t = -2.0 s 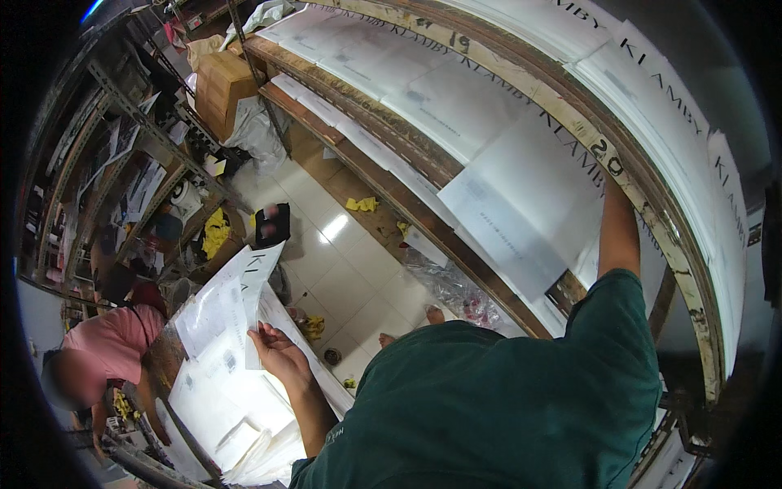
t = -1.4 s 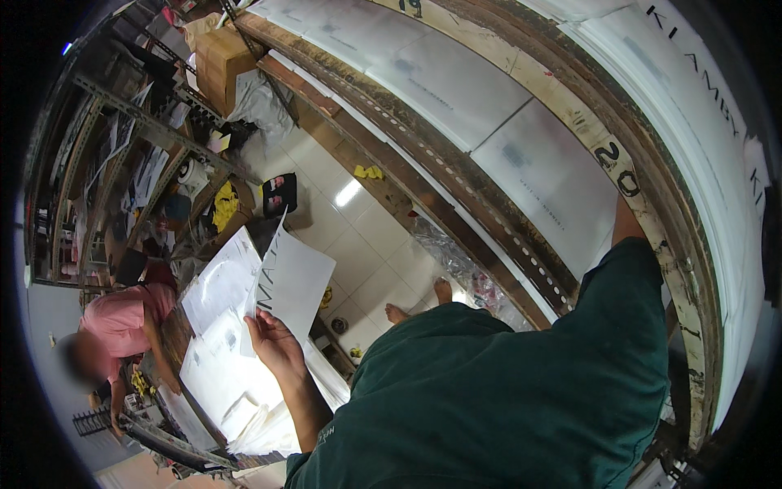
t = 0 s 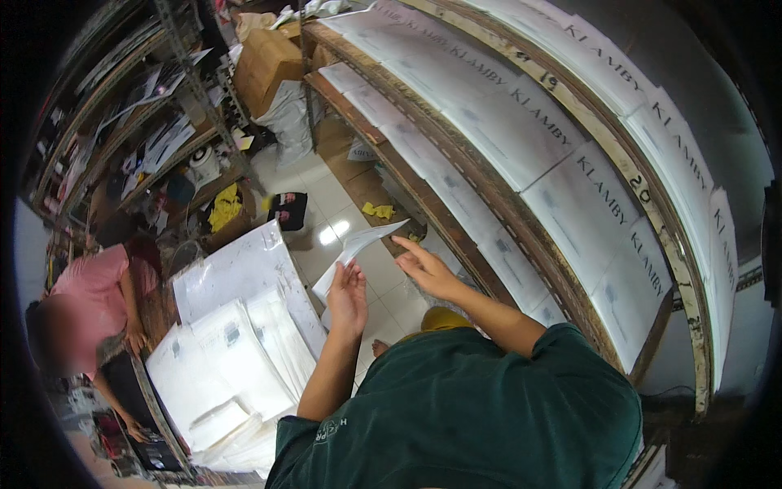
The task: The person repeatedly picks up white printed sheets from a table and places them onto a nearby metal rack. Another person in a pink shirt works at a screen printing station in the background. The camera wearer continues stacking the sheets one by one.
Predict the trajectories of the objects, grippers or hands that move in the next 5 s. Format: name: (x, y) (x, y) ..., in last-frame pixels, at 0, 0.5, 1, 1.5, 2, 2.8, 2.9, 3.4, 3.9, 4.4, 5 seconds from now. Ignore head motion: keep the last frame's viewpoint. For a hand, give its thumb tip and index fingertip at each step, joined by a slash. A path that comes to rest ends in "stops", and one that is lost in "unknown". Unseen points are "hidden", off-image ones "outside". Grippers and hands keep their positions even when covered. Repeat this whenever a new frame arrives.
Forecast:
white KLAMBY printed sheet: (357, 251) (357, 224) (360, 190) (326, 199) (326, 212) (408, 89) (474, 113) (504, 141) (490, 100) (486, 95) (486, 95)
white KLAMBY printed sheet: hidden hidden (132, 407) (132, 407) (132, 407) (203, 277) (212, 240) (278, 202) (294, 193) (298, 189) (299, 167)
left hand: (336, 265)/(347, 261) (365, 265)/(373, 262) (297, 291)/(298, 292) (247, 324)/(251, 322) (193, 378)/(200, 368) (197, 287)/(201, 285) (206, 263)/(210, 261) (245, 233)/(251, 231) (262, 227)/(267, 226) (262, 227)/(270, 226) (267, 199)/(271, 196)
right hand: (407, 261)/(402, 241) (374, 212)/(370, 207) (368, 174)/(363, 171) (344, 160)/(340, 160) (366, 163)/(356, 154) (491, 89)/(485, 84) (544, 97)/(542, 95) (564, 129)/(566, 128) (521, 117)/(521, 111) (503, 141)/(505, 125) (362, 127)/(350, 114)

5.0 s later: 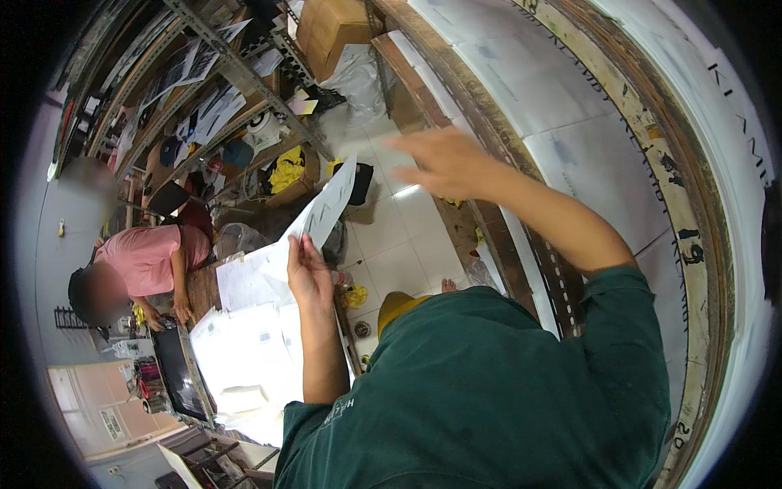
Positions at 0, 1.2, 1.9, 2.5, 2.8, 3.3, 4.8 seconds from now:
white KLAMBY printed sheet: (323, 214) (309, 126) (315, 162) (335, 175) (343, 176) (310, 153) (543, 116)
white KLAMBY printed sheet: hidden hidden (140, 386) (140, 386) (140, 386) (185, 298) (298, 52)
left hand: (292, 239)/(297, 234) (241, 293)/(250, 282) (257, 348)/(264, 338) (237, 355)/(246, 348) (229, 366)/(242, 357) (242, 320)/(241, 316) (255, 163)/(266, 158)
right hand: (402, 175)/(392, 147) (364, 126)/(355, 119) (339, 123)/(326, 117) (373, 121)/(361, 114) (379, 126)/(366, 117) (371, 123)/(350, 111) (617, 98)/(620, 95)

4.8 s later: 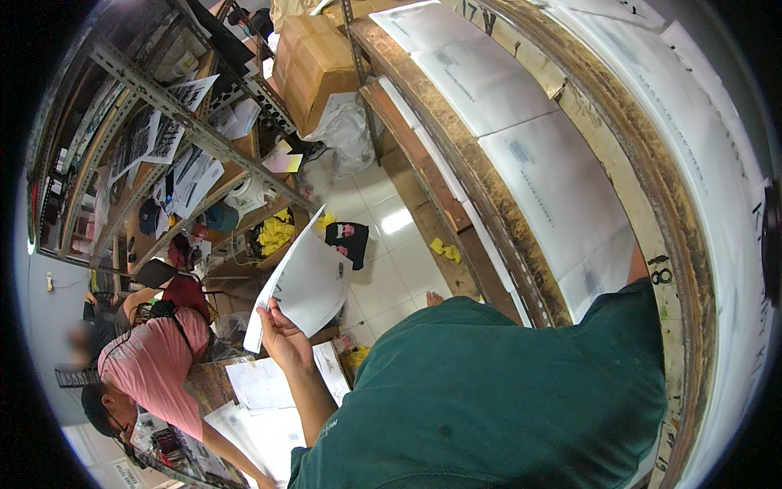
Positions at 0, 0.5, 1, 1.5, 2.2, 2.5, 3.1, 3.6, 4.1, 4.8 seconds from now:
white KLAMBY printed sheet: (303, 279) (293, 287) (211, 303) (175, 327) (295, 226) (308, 226) (309, 216) (328, 215) (342, 215) (329, 227)
left hand: (257, 311)/(268, 301) (256, 309)/(267, 302) (251, 295)/(261, 291) (281, 287)/(287, 280) (280, 356)/(288, 349) (275, 343)/(283, 338) (271, 329)/(277, 323) (272, 325)/(279, 317) (275, 315)/(282, 309) (274, 332)/(278, 327)
right hand: (634, 169)/(636, 163) (631, 170)/(635, 164) (477, 190)/(472, 169) (294, 269)/(286, 258) (313, 184)/(309, 173) (320, 183)/(316, 180) (336, 177)/(331, 176) (351, 173)/(345, 169) (363, 175)/(355, 171) (351, 184)/(346, 180)

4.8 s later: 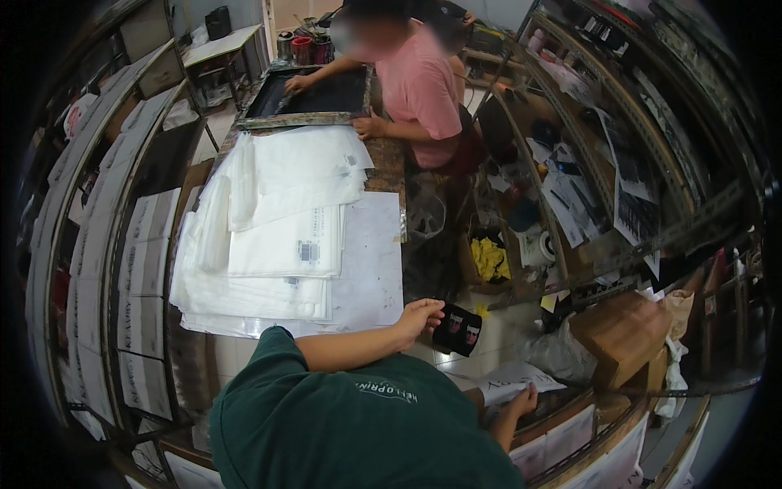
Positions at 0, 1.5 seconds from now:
white KLAMBY printed sheet: (513, 383) (489, 369)
left hand: (440, 304)/(442, 306) (366, 245)/(370, 247)
right hand: (529, 387)/(533, 381) (519, 367)/(524, 359)

